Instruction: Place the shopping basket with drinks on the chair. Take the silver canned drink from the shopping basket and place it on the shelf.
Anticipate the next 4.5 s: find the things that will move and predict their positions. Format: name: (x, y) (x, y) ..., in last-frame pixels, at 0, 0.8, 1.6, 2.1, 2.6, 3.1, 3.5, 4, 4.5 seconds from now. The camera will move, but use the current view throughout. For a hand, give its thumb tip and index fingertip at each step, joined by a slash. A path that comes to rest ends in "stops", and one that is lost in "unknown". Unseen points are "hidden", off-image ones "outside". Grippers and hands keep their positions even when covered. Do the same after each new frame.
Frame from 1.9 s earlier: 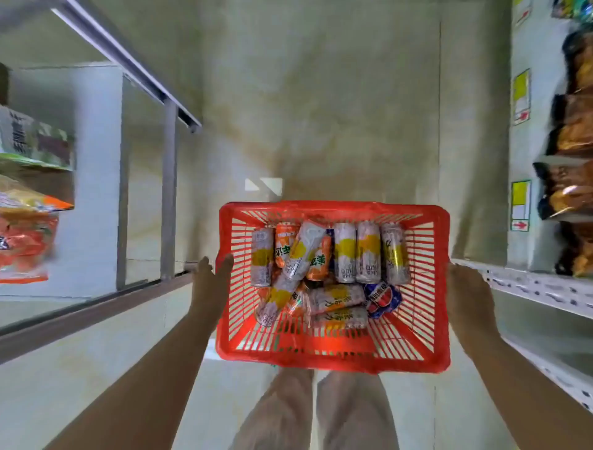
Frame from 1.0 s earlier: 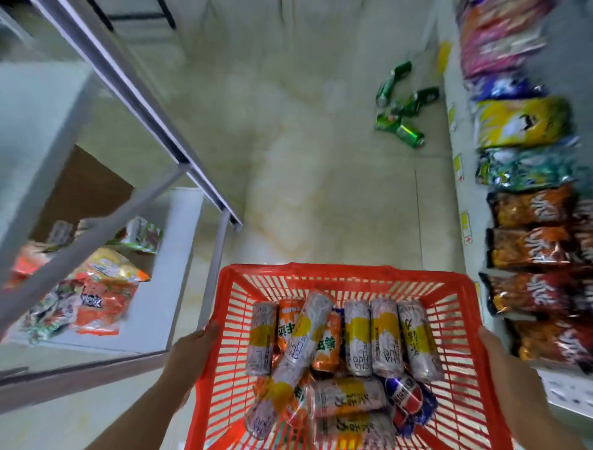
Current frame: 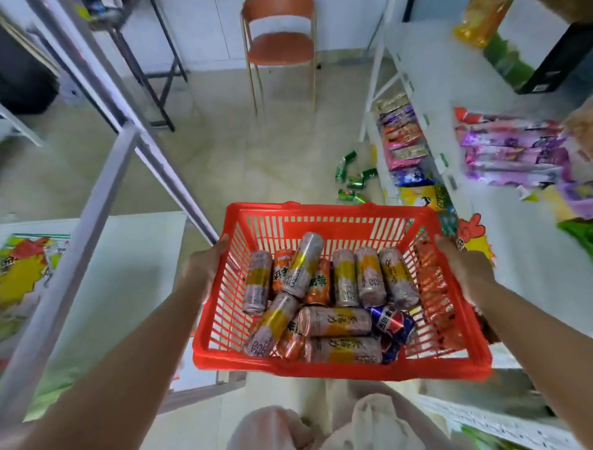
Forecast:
red plastic shopping basket: (337, 290) (312, 147) (292, 81) (282, 40) (278, 15) (282, 6) (279, 13) (280, 21) (280, 30)
silver can with yellow band: (303, 264) (303, 264) (303, 264) (303, 264) (303, 264) (303, 264) (303, 264) (303, 264) (272, 10)
left hand: (234, 234)/(238, 255) (241, 104)/(241, 130) (239, 43)/(240, 65) (238, 6)/(239, 27) outside outside outside outside/(245, 6) (271, 11)/(265, 22)
right hand: (433, 233)/(442, 260) (377, 93)/(383, 122) (338, 37)/(339, 57) outside/(322, 21) outside outside outside outside/(312, 4) outside/(281, 6)

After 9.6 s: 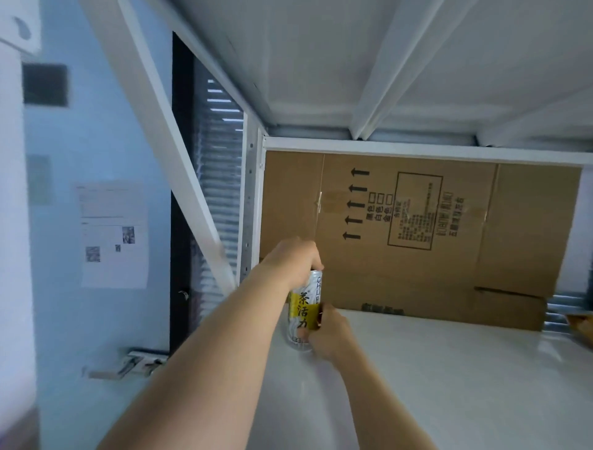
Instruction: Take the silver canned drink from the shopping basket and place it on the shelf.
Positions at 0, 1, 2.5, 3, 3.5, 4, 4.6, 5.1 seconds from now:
left hand: (297, 275)/(320, 262) (313, 260)/(311, 236) unknown

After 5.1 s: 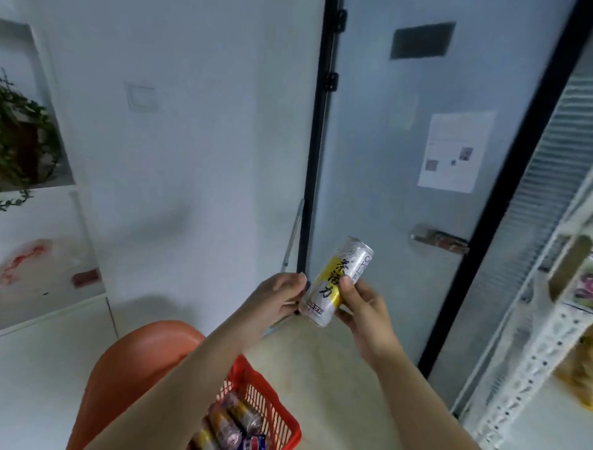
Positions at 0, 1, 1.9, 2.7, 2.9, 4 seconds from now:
silver can with yellow band: (336, 281) outside outside outside outside outside
left hand: (307, 279)/(307, 284) outside outside outside outside outside
right hand: (341, 283)/(329, 280) outside outside outside outside outside

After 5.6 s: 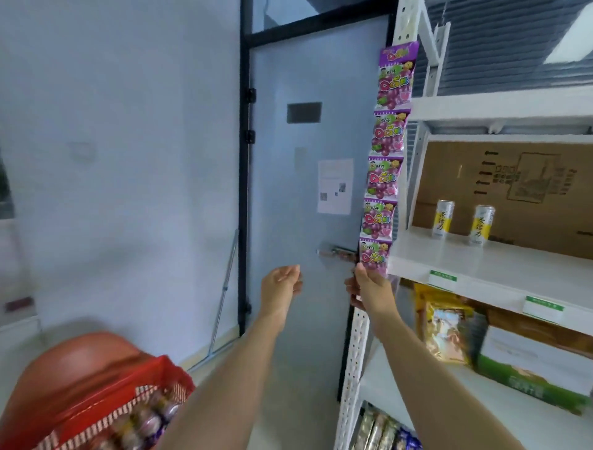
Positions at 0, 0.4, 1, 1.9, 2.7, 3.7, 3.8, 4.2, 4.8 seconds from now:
silver can with yellow band: (146, 420) (146, 420) (146, 420) (146, 420) (141, 419) (108, 310) (106, 293) (124, 257) (237, 252)
left hand: (297, 271)/(300, 273) (109, 309)/(111, 312) (83, 349)/(83, 356) (141, 404)/(142, 431) (149, 406)/(145, 431) (81, 299)/(86, 295) (78, 279)/(87, 272) (112, 227)/(116, 225) (232, 225)/(236, 222)
right hand: (359, 265)/(351, 273) (176, 311)/(167, 320) (130, 339)/(125, 354) (163, 392)/(155, 404) (172, 397)/(162, 412) (135, 294)/(120, 311) (124, 283)/(111, 300) (136, 257)/(121, 270) (245, 254)/(233, 262)

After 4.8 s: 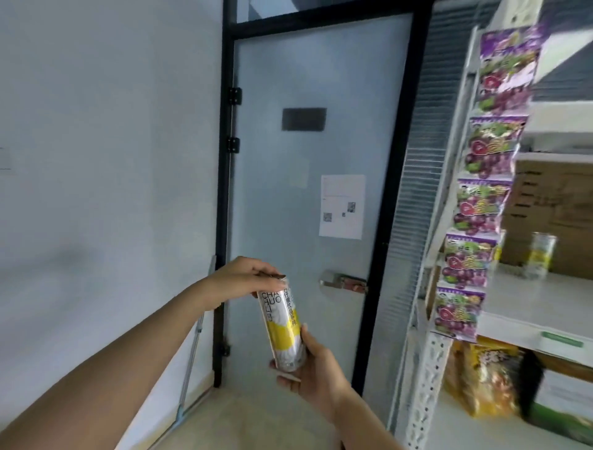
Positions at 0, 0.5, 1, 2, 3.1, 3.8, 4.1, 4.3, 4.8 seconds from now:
silver can with yellow band: (281, 324) (574, 351) outside outside (589, 272) (585, 268) outside stops
left hand: (283, 287)/(283, 279) outside/(567, 287) outside outside outside outside outside outside (591, 259)/outside
right hand: (296, 328)/(277, 342) outside/(563, 377) outside outside (585, 291)/(584, 277) (582, 285)/(581, 275) outside outside outside

